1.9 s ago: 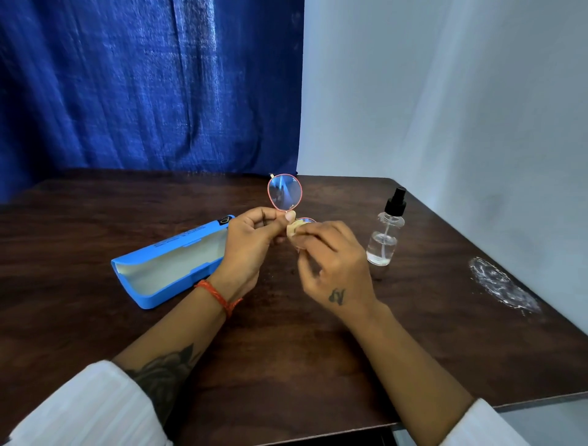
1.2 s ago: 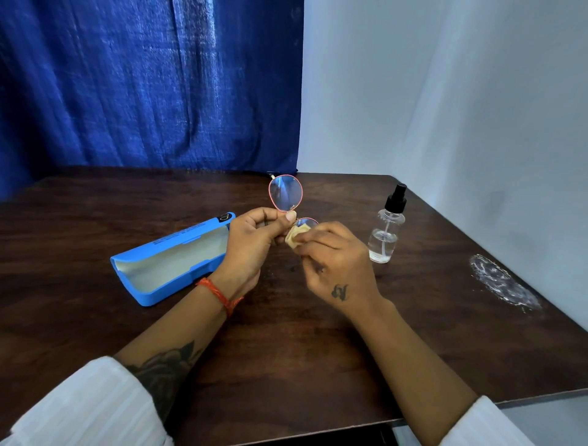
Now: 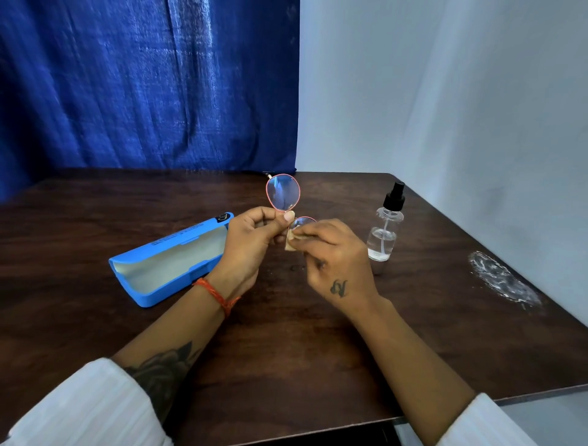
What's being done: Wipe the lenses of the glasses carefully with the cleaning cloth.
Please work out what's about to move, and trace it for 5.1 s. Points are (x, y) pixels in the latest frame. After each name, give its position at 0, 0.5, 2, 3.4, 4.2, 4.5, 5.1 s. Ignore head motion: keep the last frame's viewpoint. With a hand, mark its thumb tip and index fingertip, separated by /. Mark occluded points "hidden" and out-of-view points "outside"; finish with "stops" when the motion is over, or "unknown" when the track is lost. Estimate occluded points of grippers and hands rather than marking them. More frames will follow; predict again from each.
pink-rimmed glasses: (292, 212) (292, 212) (297, 223) (301, 219) (294, 210) (293, 204) (292, 204)
yellow cleaning cloth: (292, 239) (298, 225) (286, 187) (309, 178) (308, 214) (323, 231) (296, 234)
left hand: (293, 213)/(292, 219) (295, 214)/(294, 218) (300, 226)/(303, 224) (300, 221)/(298, 221) (291, 213)/(292, 211) (290, 206)/(290, 206) (289, 208)/(288, 208)
right hand: (311, 242)/(293, 236) (314, 231)/(303, 217) (307, 204)/(289, 184) (316, 182)/(304, 166) (314, 220)/(300, 209) (327, 232)/(329, 216) (290, 241)/(283, 230)

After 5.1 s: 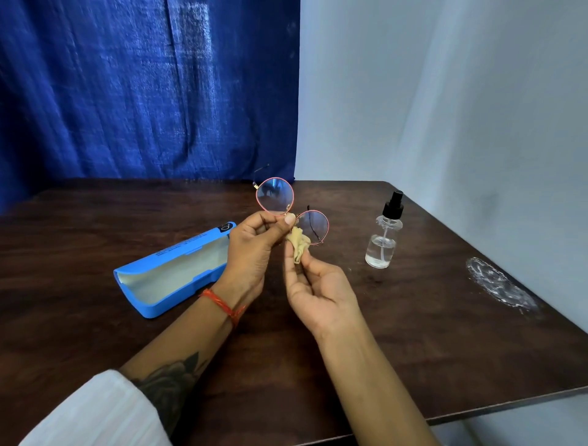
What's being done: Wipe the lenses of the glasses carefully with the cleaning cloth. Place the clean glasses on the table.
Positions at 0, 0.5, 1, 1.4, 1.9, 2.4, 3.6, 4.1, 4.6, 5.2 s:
pink-rimmed glasses: (295, 213) (292, 208) (282, 202) (278, 203) (296, 224) (302, 246) (290, 224) (289, 216) (291, 216) (306, 236)
yellow cleaning cloth: (299, 243) (347, 249) (331, 242) (352, 254) (392, 216) (320, 195) (388, 228) (303, 322) stops
left hand: (292, 218)/(291, 218) (289, 213)/(291, 214) (278, 205)/(286, 210) (279, 207)/(281, 206) (302, 233)/(294, 233) (301, 251)/(298, 248) (286, 232)/(286, 230) (283, 218)/(287, 224) (287, 219)/(287, 217) (269, 207)/(277, 205)
right hand: (293, 250)/(286, 240) (350, 253)/(350, 238) (326, 247)/(328, 222) (349, 253)/(347, 243) (384, 223)/(386, 198) (315, 203)/(303, 182) (388, 230)/(393, 217) (295, 339)/(295, 319) (320, 239)/(317, 238) (348, 228)/(350, 211)

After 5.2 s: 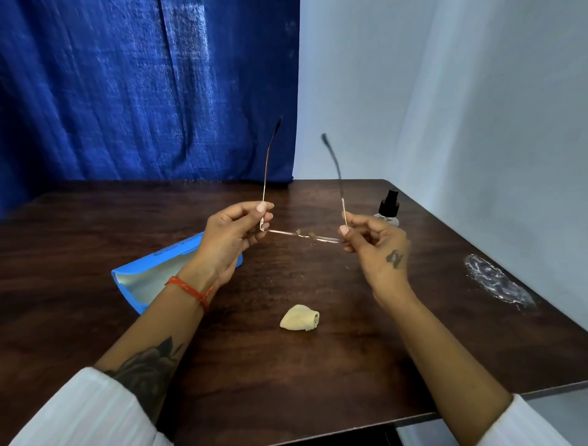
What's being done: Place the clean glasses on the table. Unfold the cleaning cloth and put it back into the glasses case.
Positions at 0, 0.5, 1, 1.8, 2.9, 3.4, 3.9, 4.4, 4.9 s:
pink-rimmed glasses: (301, 235) (315, 263) (310, 246) (307, 262) (307, 263) (302, 267) stops
yellow cleaning cloth: (300, 318) (300, 318) (300, 318) (300, 318) (300, 318) (300, 318) (287, 324) (290, 317) (290, 320)
left hand: (265, 206)/(273, 205) (289, 260)/(293, 254) (282, 250)/(284, 254) (279, 283)/(284, 274) (289, 274)/(290, 257) (306, 342)/(306, 279) (285, 309)/(283, 301) (285, 335)/(282, 296) (268, 323)/(278, 312)
right hand: (343, 227)/(345, 209) (346, 251)/(339, 239) (342, 248)/(336, 245) (353, 282)/(341, 275) (354, 277)/(334, 271) (304, 336)/(300, 296) (291, 312)/(287, 309) (297, 310)/(302, 303) (306, 301)/(302, 303)

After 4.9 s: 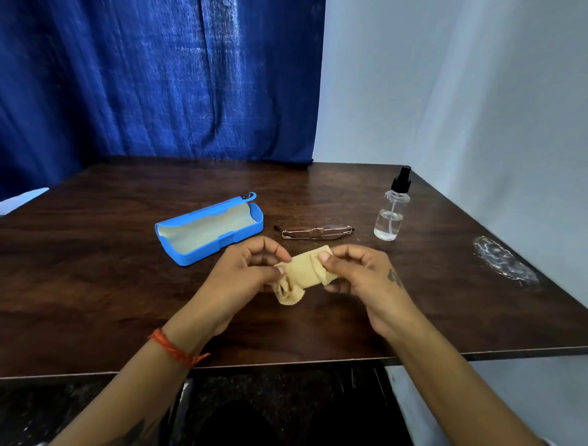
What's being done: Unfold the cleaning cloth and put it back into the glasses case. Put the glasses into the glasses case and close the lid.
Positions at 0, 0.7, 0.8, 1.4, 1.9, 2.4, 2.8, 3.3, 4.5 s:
pink-rimmed glasses: (316, 233) (316, 233) (316, 233) (316, 233) (316, 233) (316, 233) (316, 233) (316, 233) (304, 231)
yellow cleaning cloth: (302, 273) (302, 278) (301, 277) (232, 234) (212, 222) (216, 224) (205, 225) (202, 221) (202, 221)
blue glasses case: (210, 230) (210, 230) (210, 230) (210, 230) (210, 230) (210, 230) (210, 230) (212, 224) (219, 219)
left hand: (284, 272)/(293, 262) (280, 283)/(286, 268) (276, 281)/(278, 260) (194, 240)/(191, 234) (168, 239)/(173, 232) (183, 252)/(192, 243) (211, 261)/(202, 252) (199, 226)/(196, 202) (179, 190)/(178, 189)
right hand: (317, 256)/(314, 258) (320, 277)/(320, 259) (326, 276)/(323, 256) (276, 229)/(274, 218) (249, 206)/(252, 202) (254, 218)/(247, 218) (223, 243)/(223, 226) (196, 281)/(198, 234) (336, 252)/(320, 243)

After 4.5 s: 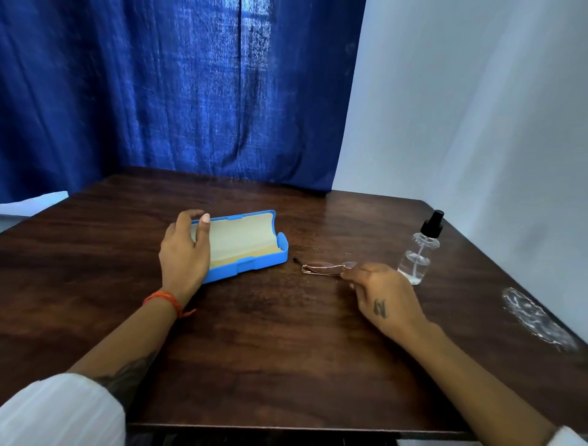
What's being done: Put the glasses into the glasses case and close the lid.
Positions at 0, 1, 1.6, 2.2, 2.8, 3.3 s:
pink-rimmed glasses: (328, 269) (293, 250) (242, 245) (245, 259) hidden hidden
blue glasses case: (239, 246) (242, 247) (241, 248) (245, 252) (248, 259) (249, 259)
left hand: (203, 215)/(201, 213) (212, 215)/(210, 216) (216, 217)/(217, 221) (222, 226)/(224, 230) (231, 270)/(231, 235) (231, 279)/(232, 240)
right hand: (357, 293)/(342, 282) (325, 251)/(326, 253) (259, 253)/(253, 254) (262, 266)/(257, 258) (275, 244)/(280, 227) (274, 251)/(281, 230)

